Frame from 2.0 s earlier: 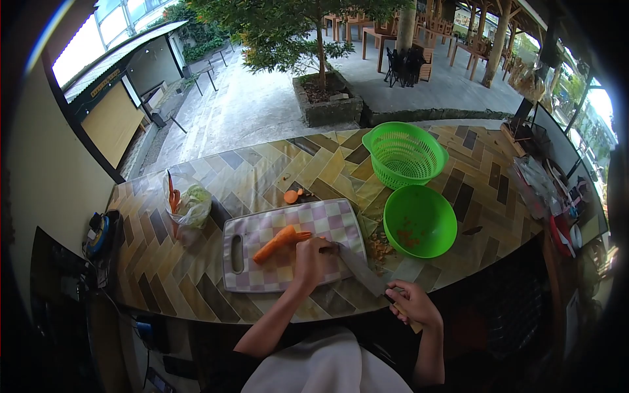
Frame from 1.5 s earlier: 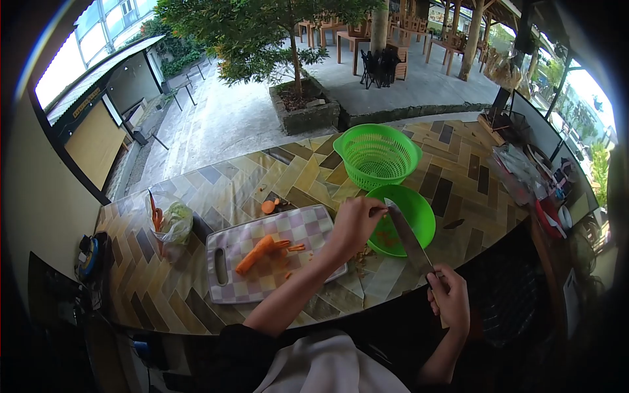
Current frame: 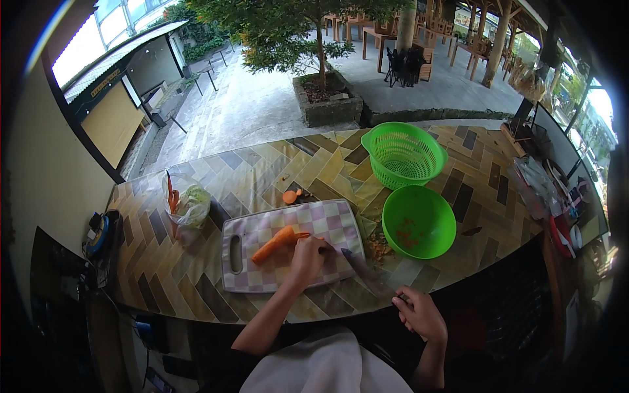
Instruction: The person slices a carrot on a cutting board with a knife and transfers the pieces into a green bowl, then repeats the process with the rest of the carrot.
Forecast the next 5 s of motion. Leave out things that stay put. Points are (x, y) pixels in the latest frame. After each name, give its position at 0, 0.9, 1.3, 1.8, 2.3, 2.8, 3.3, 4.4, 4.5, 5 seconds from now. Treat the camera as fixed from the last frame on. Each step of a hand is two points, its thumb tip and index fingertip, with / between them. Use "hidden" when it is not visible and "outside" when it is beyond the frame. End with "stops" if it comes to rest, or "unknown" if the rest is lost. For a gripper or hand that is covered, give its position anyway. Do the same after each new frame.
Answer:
kitchen knife with wooden handle: (375, 283) (384, 282) (373, 286) (369, 277) (373, 282) (437, 250) (421, 252) (374, 272) (373, 272) (402, 259)
left hand: (324, 254)/(332, 249) (332, 255)/(335, 246) (341, 259)/(342, 251) (338, 261)/(340, 255) (345, 257)/(347, 252) (398, 226)/(403, 219) (341, 244)/(339, 237) (341, 266)/(340, 261) (340, 267)/(339, 262) (370, 232)/(367, 227)
right hand: (394, 301)/(395, 301) (402, 301)/(403, 301) (386, 302)/(387, 302) (386, 293)/(387, 292) (388, 295)/(387, 296) (445, 278)/(449, 276) (434, 277)/(442, 273) (392, 287)/(393, 284) (391, 286)/(392, 283) (416, 279)/(414, 279)

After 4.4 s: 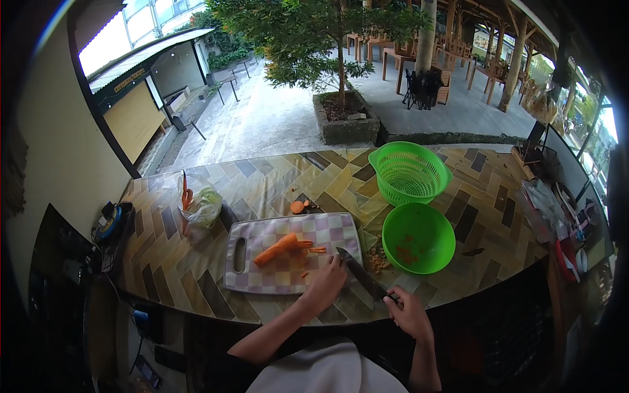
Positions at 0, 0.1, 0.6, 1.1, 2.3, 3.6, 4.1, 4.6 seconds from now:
kitchen knife with wooden handle: (370, 283) (369, 283) (397, 271) (413, 271) (377, 288) (382, 298) (416, 293) (380, 289)
left hand: (339, 275)/(339, 270) (338, 277)/(338, 271) (368, 243)/(365, 238) (380, 243)/(373, 237) (332, 260)/(332, 254) (345, 255)/(341, 251) (351, 239)/(350, 234) (331, 256)/(334, 249)
right hand: (386, 299)/(387, 296) (385, 299)/(387, 296) (409, 292)/(408, 292) (422, 292)/(421, 293) (391, 302)/(392, 301) (399, 310)/(396, 311) (434, 312)/(431, 313) (391, 301)/(390, 303)

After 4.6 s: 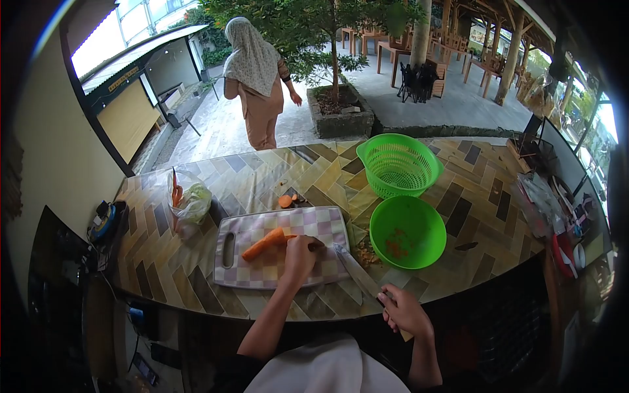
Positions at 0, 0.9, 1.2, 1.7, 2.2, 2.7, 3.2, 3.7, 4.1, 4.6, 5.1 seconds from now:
kitchen knife with wooden handle: (368, 284) (380, 285) (424, 278) (429, 282) (414, 267) (335, 259) (326, 259) (336, 268) (321, 276) (325, 262) (321, 261)
large peeled carrot: (262, 245) (262, 245) (262, 245) (262, 245) (262, 245) (257, 240) (250, 242) stops
left hand: (318, 250)/(322, 243) (339, 241)/(340, 234) (388, 231)/(385, 224) (395, 236)/(394, 226) (342, 233)/(346, 222) (262, 245)/(266, 226) (281, 248)/(287, 234) (289, 246)/(296, 236) (288, 240)/(294, 234) (289, 239)/(296, 229) (291, 241)/(296, 229)
right hand: (379, 296)/(378, 298) (396, 301)/(393, 301) (438, 307)/(441, 305) (444, 314)/(447, 310) (416, 299)/(417, 305) (352, 288)/(356, 291) (336, 285)/(341, 290) (345, 293)/(351, 298) (332, 300)/(342, 298) (334, 282)/(342, 279) (331, 283)/(338, 278)

